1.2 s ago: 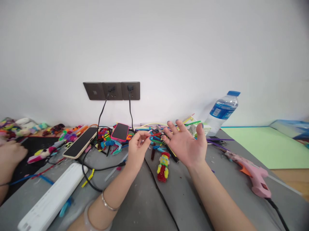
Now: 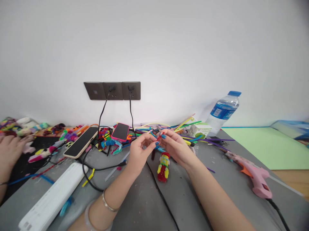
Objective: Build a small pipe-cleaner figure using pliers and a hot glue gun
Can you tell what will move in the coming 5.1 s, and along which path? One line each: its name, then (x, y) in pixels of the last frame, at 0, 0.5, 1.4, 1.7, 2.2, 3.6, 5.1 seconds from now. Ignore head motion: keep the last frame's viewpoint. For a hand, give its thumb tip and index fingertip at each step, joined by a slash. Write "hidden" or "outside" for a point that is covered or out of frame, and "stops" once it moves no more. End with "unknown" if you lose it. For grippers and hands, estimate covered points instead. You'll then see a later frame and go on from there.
short red pipe-cleaner piece: (159, 139) (159, 139) (157, 137) (156, 138) (160, 149) (162, 153) (159, 153)
left hand: (156, 142)/(155, 142) (155, 143)/(156, 143) (156, 139)/(154, 136) (155, 137)/(153, 138) (165, 152)/(160, 154) (163, 153)/(162, 158) (161, 152)/(156, 156)
right hand: (162, 135)/(161, 136) (162, 136)/(161, 135) (162, 136)/(163, 137) (159, 139)/(160, 139) (162, 147)/(160, 146) (163, 148)/(160, 150) (159, 148)/(159, 151)

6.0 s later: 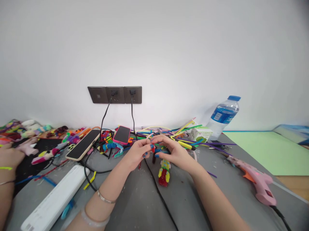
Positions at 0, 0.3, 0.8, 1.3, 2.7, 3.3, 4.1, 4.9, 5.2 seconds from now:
short red pipe-cleaner piece: (154, 148) (154, 148) (156, 145) (156, 148) (156, 148) (156, 146) (157, 143) stops
left hand: (157, 146)/(150, 148) (158, 147)/(150, 151) (157, 143)/(155, 144) (157, 146)/(156, 147) (159, 145)/(156, 148) (158, 144)/(154, 149) (156, 144)/(155, 144) stops
right hand: (156, 153)/(152, 144) (156, 152)/(154, 146) (156, 149)/(155, 141) (156, 152)/(154, 143) (154, 150)/(155, 144) (156, 149)/(157, 145) (161, 142)/(158, 142) stops

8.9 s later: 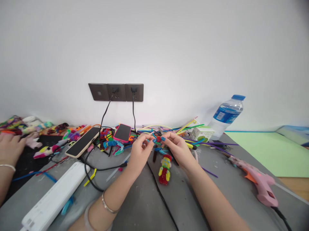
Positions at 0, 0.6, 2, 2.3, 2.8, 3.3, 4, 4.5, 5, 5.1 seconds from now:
short red pipe-cleaner piece: (158, 139) (157, 138) (155, 144) (154, 144) (154, 140) (160, 141) (159, 142) (159, 141) stops
black and yellow pliers: hidden hidden hidden hidden hidden (172, 149) (172, 149) (174, 146) (184, 129) (185, 128)
left hand: (154, 141)/(155, 141) (156, 139)/(155, 140) (155, 140)/(152, 146) (153, 140)/(154, 144) (151, 135)/(151, 139) (155, 142)/(156, 141) (153, 143)/(154, 143) stops
right hand: (161, 137)/(163, 141) (156, 141)/(159, 143) (156, 144)/(157, 146) (155, 149)/(156, 154) (162, 139)/(163, 143) (163, 139)/(165, 143) (172, 147)/(176, 136) (174, 150)/(177, 135) (188, 135)/(186, 126) (191, 131)/(184, 126)

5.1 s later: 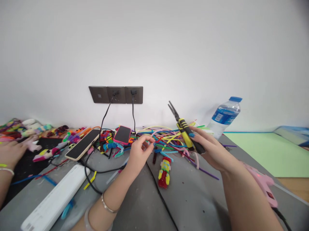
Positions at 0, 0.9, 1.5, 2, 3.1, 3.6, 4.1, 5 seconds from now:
short red pipe-cleaner piece: (158, 141) (146, 129) (150, 132) (152, 133) (155, 150) hidden hidden hidden
black and yellow pliers: (184, 130) (176, 146) (176, 153) (179, 155) (181, 163) hidden hidden (185, 160)
left hand: (152, 145)/(154, 144) (143, 135)/(142, 135) (146, 138)/(146, 137) (147, 140)/(149, 139) (151, 152)/(153, 155) (149, 147)/(152, 147) (151, 150)/(156, 149) (151, 150)/(156, 146)
right hand: (190, 133)/(183, 128) (178, 155)/(171, 139) (177, 161)/(169, 145) (180, 162)/(170, 148) (186, 174)/(179, 167) unknown

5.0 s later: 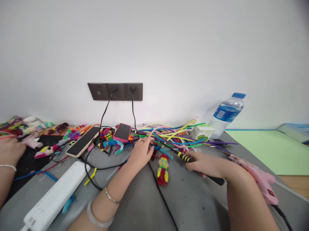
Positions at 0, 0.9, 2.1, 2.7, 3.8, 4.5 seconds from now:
black and yellow pliers: (184, 157) (186, 157) (188, 159) (186, 166) (190, 158) (185, 154)
left hand: (151, 148)/(156, 143) (150, 143)/(152, 143) (152, 144)/(153, 143) (154, 154)/(155, 157) (147, 145)/(150, 145) (148, 145)/(150, 145)
right hand: (187, 165)/(182, 161) (188, 164)/(182, 153) (188, 168)/(179, 160) (193, 178)/(183, 173) (192, 167)/(183, 149) (179, 151)/(189, 144)

